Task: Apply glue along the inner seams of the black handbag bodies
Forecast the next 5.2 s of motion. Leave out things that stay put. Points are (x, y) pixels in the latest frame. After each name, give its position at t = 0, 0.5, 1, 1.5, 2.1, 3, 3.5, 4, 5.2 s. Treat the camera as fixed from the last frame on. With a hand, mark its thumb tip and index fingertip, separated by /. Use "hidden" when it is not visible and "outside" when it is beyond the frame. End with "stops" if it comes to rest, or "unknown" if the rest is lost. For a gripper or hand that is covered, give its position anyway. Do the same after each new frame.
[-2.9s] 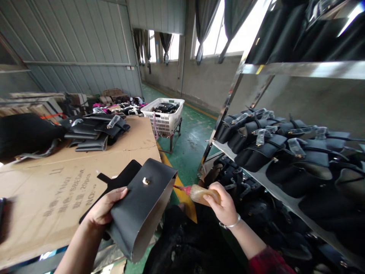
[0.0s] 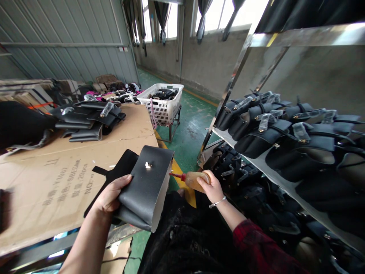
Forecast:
black leather handbag body: hidden (142, 185) (142, 184) (143, 183) (147, 178) (147, 169) (148, 164) (148, 164) (146, 170)
glue squeeze bottle with red nozzle: (194, 180) (193, 200) (191, 219) (192, 210) (206, 204) (209, 194) (205, 182) (200, 196) (201, 204)
right hand: (197, 178)/(201, 177) (197, 196)/(199, 194) (195, 213)/(196, 209) (196, 209)/(198, 206) (215, 200)/(211, 200) (216, 194)/(218, 191) (210, 181)/(213, 182) (204, 193)/(207, 191) (205, 200)/(206, 199)

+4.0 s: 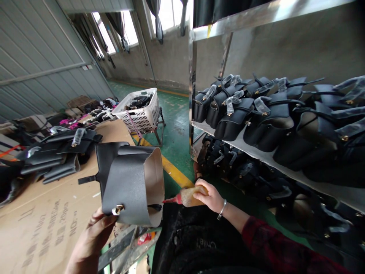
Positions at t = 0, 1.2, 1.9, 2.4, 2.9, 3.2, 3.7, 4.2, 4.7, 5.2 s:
black leather handbag body: (129, 185) (127, 192) (124, 195) (121, 196) (119, 195) (119, 195) (116, 198) (114, 207) stops
glue squeeze bottle with red nozzle: (190, 197) (192, 205) (191, 210) (194, 204) (191, 200) (190, 201) (190, 197) (193, 199) (194, 204) (194, 204)
left hand: (113, 215)/(118, 205) (115, 227)/(118, 218) (114, 233)/(117, 221) (118, 235)/(120, 225) (117, 234)/(119, 224) (117, 234)/(121, 224) (119, 234)/(120, 227) (120, 236)/(121, 233) (121, 235)/(121, 232) (122, 233)/(122, 231)
right hand: (193, 193)/(195, 190) (194, 200)/(197, 198) (193, 204)/(197, 202) (198, 201)/(200, 200) (195, 196)/(198, 194) (194, 198)/(196, 195) (194, 194)/(196, 191) (196, 196)/(198, 192) (196, 199)/(197, 195) (196, 199)/(197, 195)

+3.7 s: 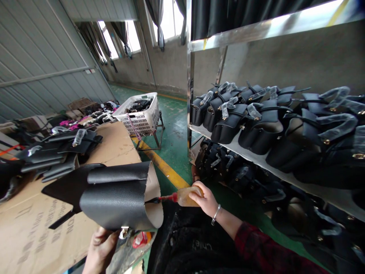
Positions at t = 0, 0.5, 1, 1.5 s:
black leather handbag body: (115, 196) (112, 204) stops
glue squeeze bottle with red nozzle: (186, 196) (189, 199) (190, 203) (190, 203)

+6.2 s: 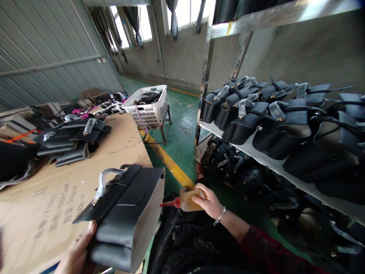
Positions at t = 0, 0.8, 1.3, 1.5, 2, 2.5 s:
glue squeeze bottle with red nozzle: (189, 200) (190, 196) (190, 226) (193, 211) (193, 227) (195, 223)
right hand: (192, 197)/(194, 195) (194, 192)/(196, 191) (193, 221)/(195, 217) (196, 209)/(199, 207) (196, 221)/(197, 216) (199, 217)/(201, 214)

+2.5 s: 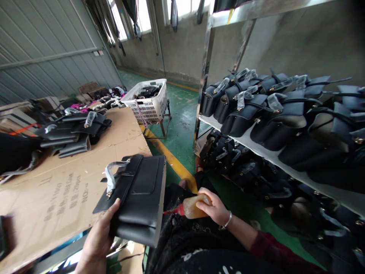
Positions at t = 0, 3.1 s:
black leather handbag body: (137, 198) (127, 181)
glue squeeze bottle with red nozzle: (193, 207) (203, 201)
left hand: (122, 199)/(125, 203) (107, 201)/(112, 201)
right hand: (197, 202)/(198, 200) (206, 196)/(201, 194)

